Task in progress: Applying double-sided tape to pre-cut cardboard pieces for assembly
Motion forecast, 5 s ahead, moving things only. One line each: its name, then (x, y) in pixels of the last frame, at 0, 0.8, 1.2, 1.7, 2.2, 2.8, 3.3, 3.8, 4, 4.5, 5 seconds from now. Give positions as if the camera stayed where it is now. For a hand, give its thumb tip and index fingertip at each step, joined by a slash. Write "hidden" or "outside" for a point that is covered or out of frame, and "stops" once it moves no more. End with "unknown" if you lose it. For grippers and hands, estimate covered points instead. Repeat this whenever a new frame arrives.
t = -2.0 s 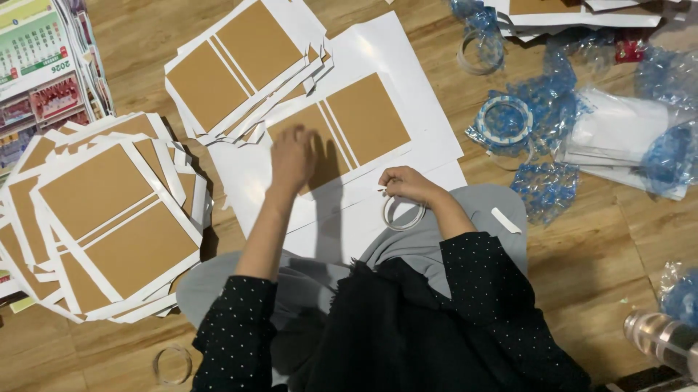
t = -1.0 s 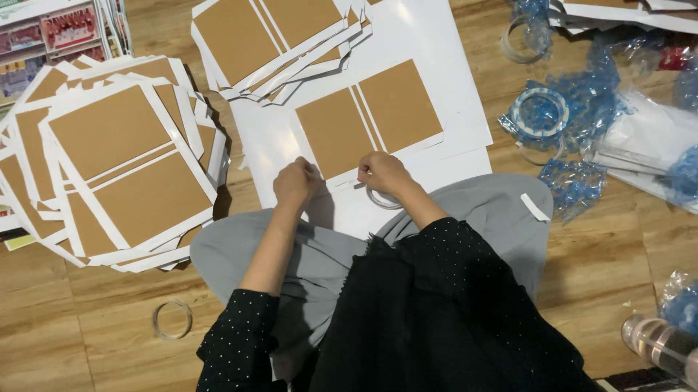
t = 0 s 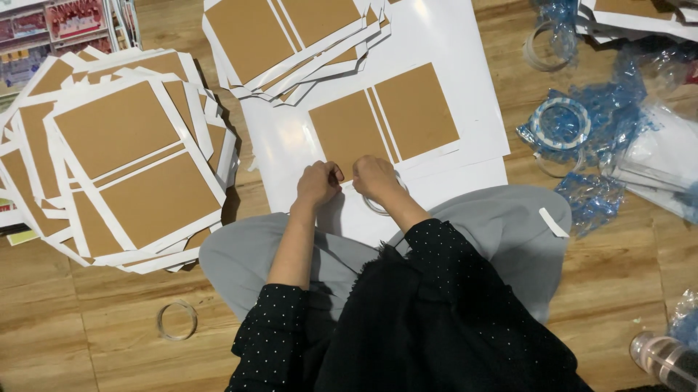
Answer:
thin roll of white double-sided tape: (383, 196) (400, 183) (472, 161) (488, 157) (483, 161) (479, 160) (479, 163) (477, 164) (477, 164) (463, 172) (474, 175)
left hand: (338, 190)/(340, 180) (338, 181)/(337, 171) (344, 187)/(339, 177) (343, 185)/(336, 176) (342, 185)/(336, 176) (345, 162)/(342, 163) (391, 208)/(375, 179) (438, 169)/(449, 147) (431, 167)/(447, 146) (430, 164)/(446, 144) (421, 178)/(420, 152)
right hand: (355, 178)/(357, 180) (370, 172)/(366, 150) (440, 152)/(445, 147) (463, 143)/(466, 141) (461, 142)/(463, 141) (461, 140)/(461, 137) (464, 137)/(464, 137) (461, 133)/(463, 136) (463, 134)/(462, 137) (463, 135)/(471, 139) (473, 113)/(470, 136)

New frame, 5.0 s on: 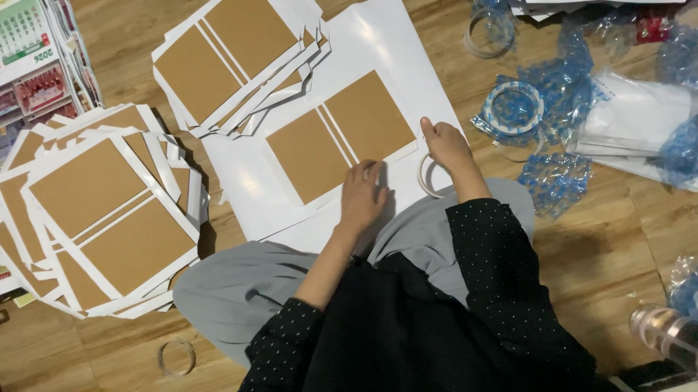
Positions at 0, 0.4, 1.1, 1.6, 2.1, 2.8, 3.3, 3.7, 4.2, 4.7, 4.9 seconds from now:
white sheet with brown cardboard panels: (339, 138) (339, 138) (344, 134) (336, 123) (319, 115) (325, 120) stops
thin roll of white double-sided tape: (437, 177) (436, 179) (436, 177) (433, 181) (426, 184) (396, 180) (392, 198) (381, 195) stops
left hand: (386, 189)/(380, 164) (296, 196)/(284, 197) (311, 185)/(300, 187) (300, 162)/(290, 156) (275, 83)/(231, 41) (370, 175)/(366, 175) (329, 192)/(327, 188) (336, 196)/(335, 191) (344, 212)/(335, 193) (363, 249)/(363, 235) (354, 231)/(344, 231)
right hand: (423, 118)/(428, 139) (417, 124)/(431, 140) (398, 152)/(425, 128) (391, 154)/(412, 147) (403, 158)/(406, 164) (382, 171)/(382, 166) (362, 191)/(367, 186) (351, 187)/(354, 186) stops

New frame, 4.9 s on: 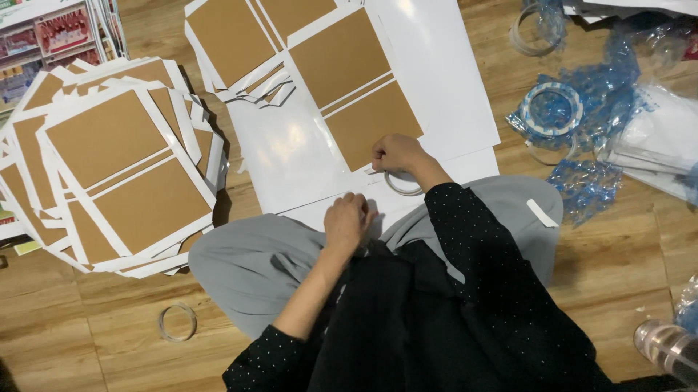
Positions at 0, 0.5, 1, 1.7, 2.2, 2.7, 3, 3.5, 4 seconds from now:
thin roll of white double-sided tape: (405, 177) (402, 178) (403, 178) (405, 177) (416, 171) (451, 156) stops
left hand: (374, 213)/(364, 211) (358, 178)/(359, 171) stops
right hand: (374, 167)/(377, 164) (372, 168)/(376, 166) (373, 166)/(376, 165) (375, 166)/(376, 165) (383, 167)/(385, 155) (419, 149)/(423, 141) (424, 145)/(427, 140) (427, 144)/(427, 139) (431, 143)/(432, 140)

